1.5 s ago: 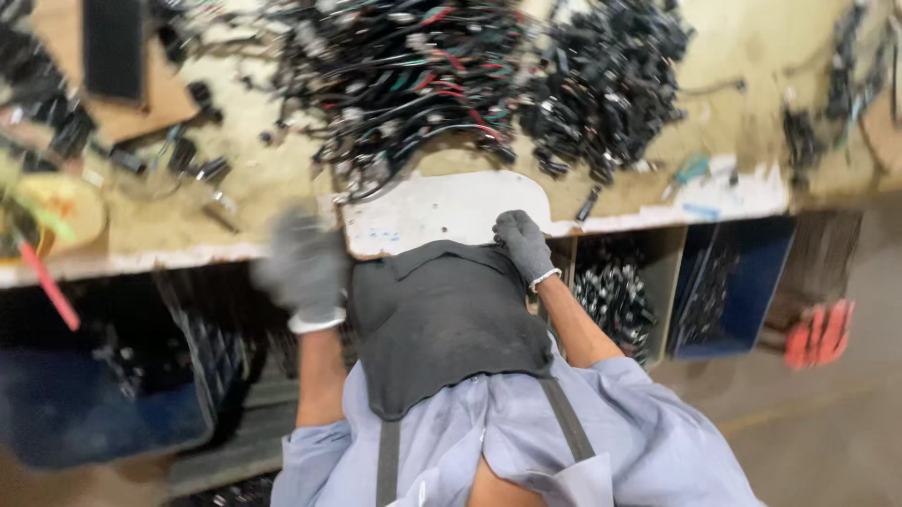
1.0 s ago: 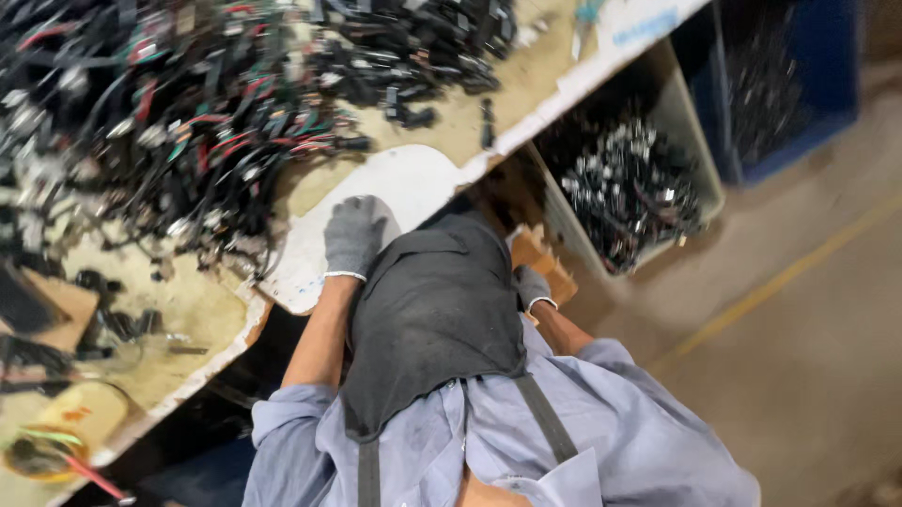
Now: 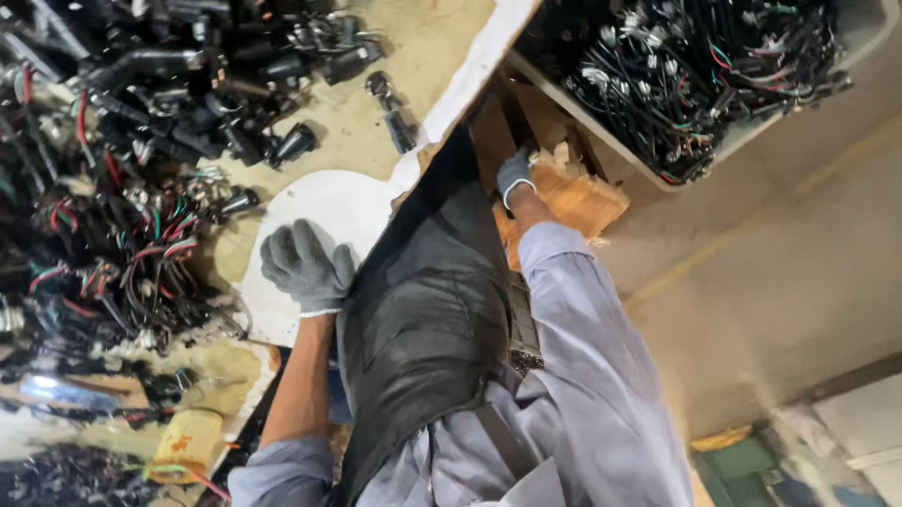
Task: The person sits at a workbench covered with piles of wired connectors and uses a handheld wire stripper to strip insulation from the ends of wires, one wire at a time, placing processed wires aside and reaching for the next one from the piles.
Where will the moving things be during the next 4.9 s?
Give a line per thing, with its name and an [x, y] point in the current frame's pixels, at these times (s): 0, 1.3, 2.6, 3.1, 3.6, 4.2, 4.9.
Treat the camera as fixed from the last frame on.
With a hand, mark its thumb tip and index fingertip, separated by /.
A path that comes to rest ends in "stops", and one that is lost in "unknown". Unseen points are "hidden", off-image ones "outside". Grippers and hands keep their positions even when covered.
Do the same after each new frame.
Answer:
wooden stool: [561, 206] [493, 180] hidden hidden hidden hidden hidden
left hand: [360, 206]/[288, 170] [330, 233]/[283, 210] unknown
right hand: [448, 144]/[461, 127] [399, 134]/[411, 116] [290, 295]/[266, 297] [285, 275]/[261, 273] [299, 268]/[279, 262] [294, 287]/[278, 283] [304, 363]/[282, 365]

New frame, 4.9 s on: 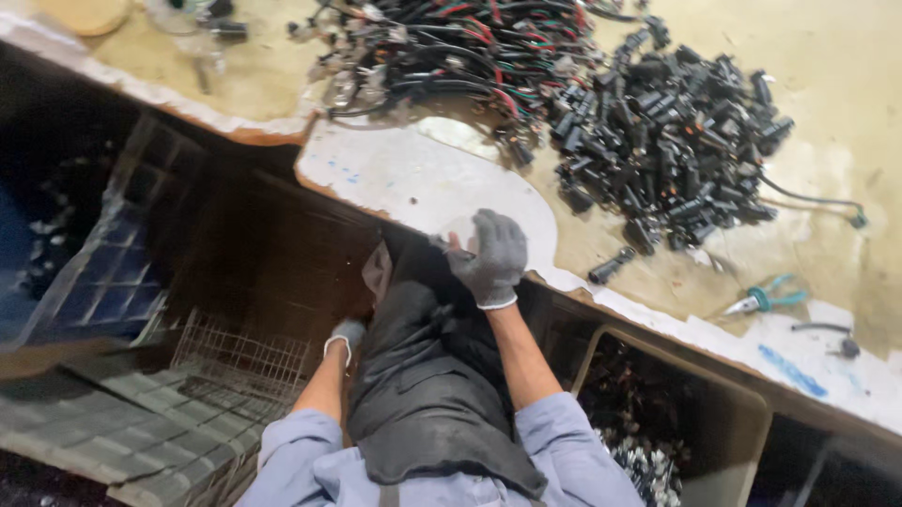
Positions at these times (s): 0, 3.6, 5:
bundle of black wired connectors: [451, 59] [446, 91] [437, 145]
left hand: [382, 297]/[370, 300] [501, 95]/[534, 48] [437, 148]/[436, 133]
right hand: [437, 207]/[466, 188] [555, 169]/[591, 137] [477, 78]/[478, 53]

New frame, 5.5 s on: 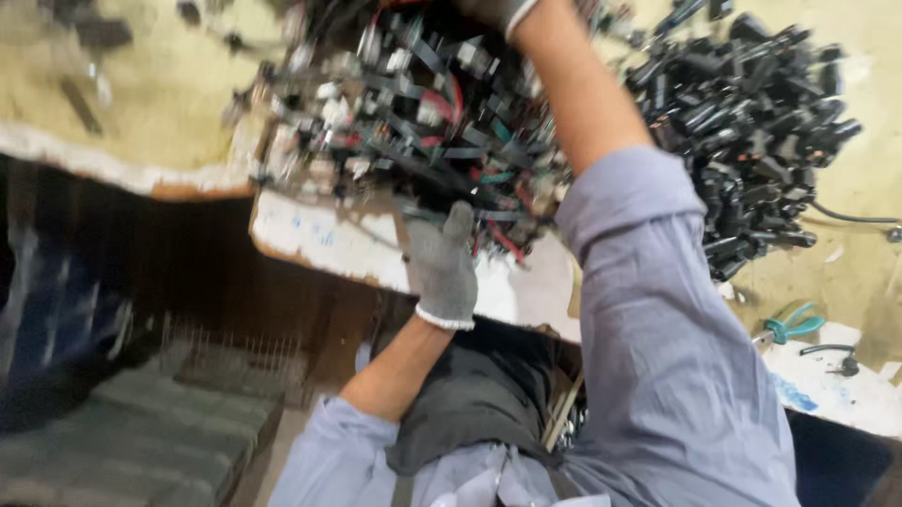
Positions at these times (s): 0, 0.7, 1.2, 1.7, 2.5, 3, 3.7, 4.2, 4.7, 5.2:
bundle of black wired connectors: [409, 127] [415, 91] [424, 151] [413, 166] [386, 151] [474, 152] [467, 166] [467, 175] stops
left hand: [463, 200]/[452, 203] [460, 156]/[467, 132] [452, 203]/[445, 178] [474, 225]/[469, 191] [403, 218]/[387, 164] [503, 104]/[451, 93] [557, 153]/[538, 151] [533, 248]/[514, 237] [508, 208]/[499, 203] [512, 178]/[504, 147]

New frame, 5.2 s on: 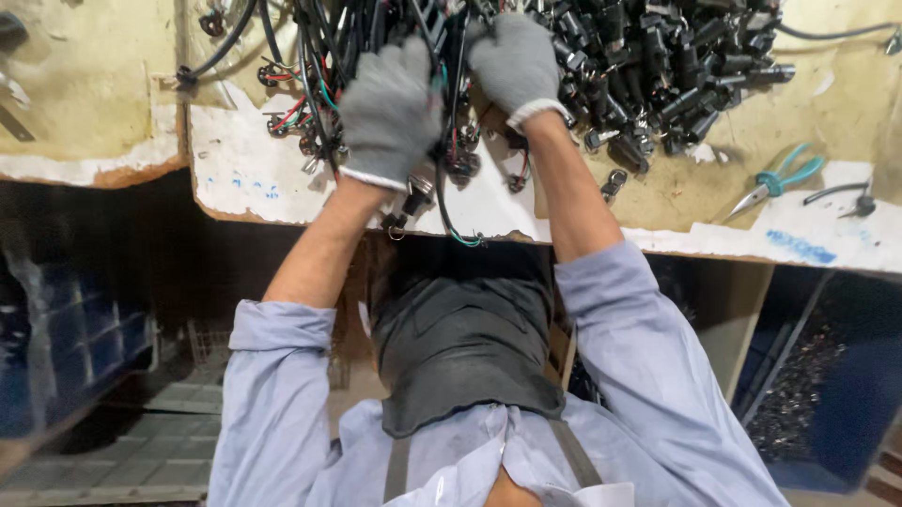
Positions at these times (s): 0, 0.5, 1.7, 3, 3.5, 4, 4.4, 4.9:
teal-handled pliers: [771, 182] [771, 182] [783, 188] [324, 217] [458, 46] [463, 64] [422, 130] [392, 206]
black cylindrical switch housing: hidden hidden hidden hidden hidden [557, 142] [578, 155] [521, 158]
left hand: [433, 74]/[410, 38] [407, 131]/[393, 100] [538, 181]/[519, 179] [358, 217]/[353, 214] [466, 72]/[448, 29] [475, 88]/[461, 70] [442, 149]/[437, 118] [417, 193]/[409, 181]
right hand: [471, 24]/[484, 32] [507, 42]/[528, 19] [747, 166]/[831, 183] unknown

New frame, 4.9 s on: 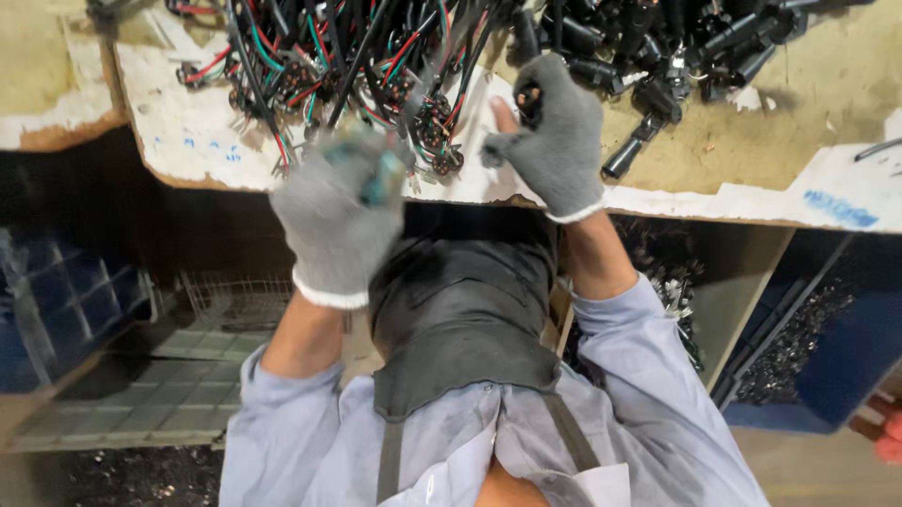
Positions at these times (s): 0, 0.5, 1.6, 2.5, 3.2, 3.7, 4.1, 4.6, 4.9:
teal-handled pliers: [369, 166] [443, 191] [422, 187] [427, 215] [392, 171] [415, 150] [379, 240] [249, 283] [471, 466]
black cylindrical switch housing: [528, 99] [536, 223] [523, 243] [511, 224] [601, 89] [557, 175] [498, 244] [486, 259] hidden
black cable with red and green wires: [430, 85] [493, 95] [500, 118] [459, 138] [498, 76] [497, 88] stops
black cable with red and green wires: hidden hidden hidden hidden [415, 84] [387, 78] [418, 147] [464, 163] [393, 220]
left hand: [399, 149]/[389, 133] [431, 207]/[443, 186] [471, 219]/[477, 184] [463, 233]/[460, 209] [406, 177]/[405, 163] [421, 188]/[410, 149] [436, 248]/[437, 204] [439, 300]/[440, 272] [487, 442]/[507, 427]
right hand: [493, 106]/[529, 89] [509, 232]/[524, 209] [483, 256]/[512, 221] [496, 249]/[493, 210] [559, 54]/[583, 69] [518, 166]/[545, 146] [473, 271]/[489, 226] [455, 295]/[486, 255] [460, 310]/[465, 290]

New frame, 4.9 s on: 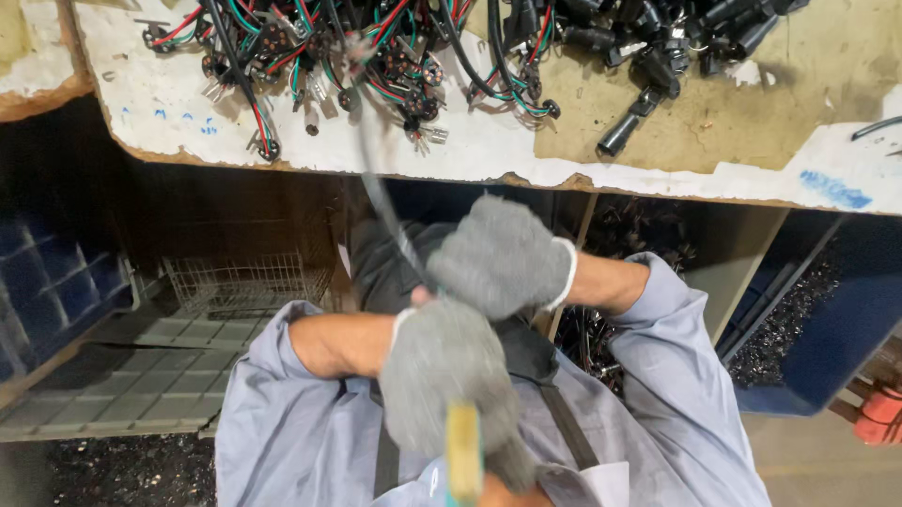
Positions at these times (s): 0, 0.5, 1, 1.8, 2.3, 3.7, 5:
teal-handled pliers: [462, 451] [518, 97] [478, 136] [463, 202] [451, 483] [486, 229] [493, 107]
black switch housing with key: [622, 130] [622, 130] [620, 168] [510, 232] hidden [564, 218] hidden
black cable with red and green wires: [498, 59] [491, 40] [475, 51] [492, 129] [442, 224] hidden [472, 235]
left hand: [479, 426]/[499, 411] [560, 118]/[504, 109] [505, 159]/[471, 155] [484, 233]/[487, 208] [461, 396]/[479, 375] [543, 247]/[542, 208] [530, 123]/[507, 94]
right hand: [451, 292]/[456, 271] [575, 210]/[572, 194] [580, 176]/[596, 149] [479, 267]/[489, 206] [473, 321]/[475, 290] [587, 159]/[607, 132] [562, 192]/[577, 194]

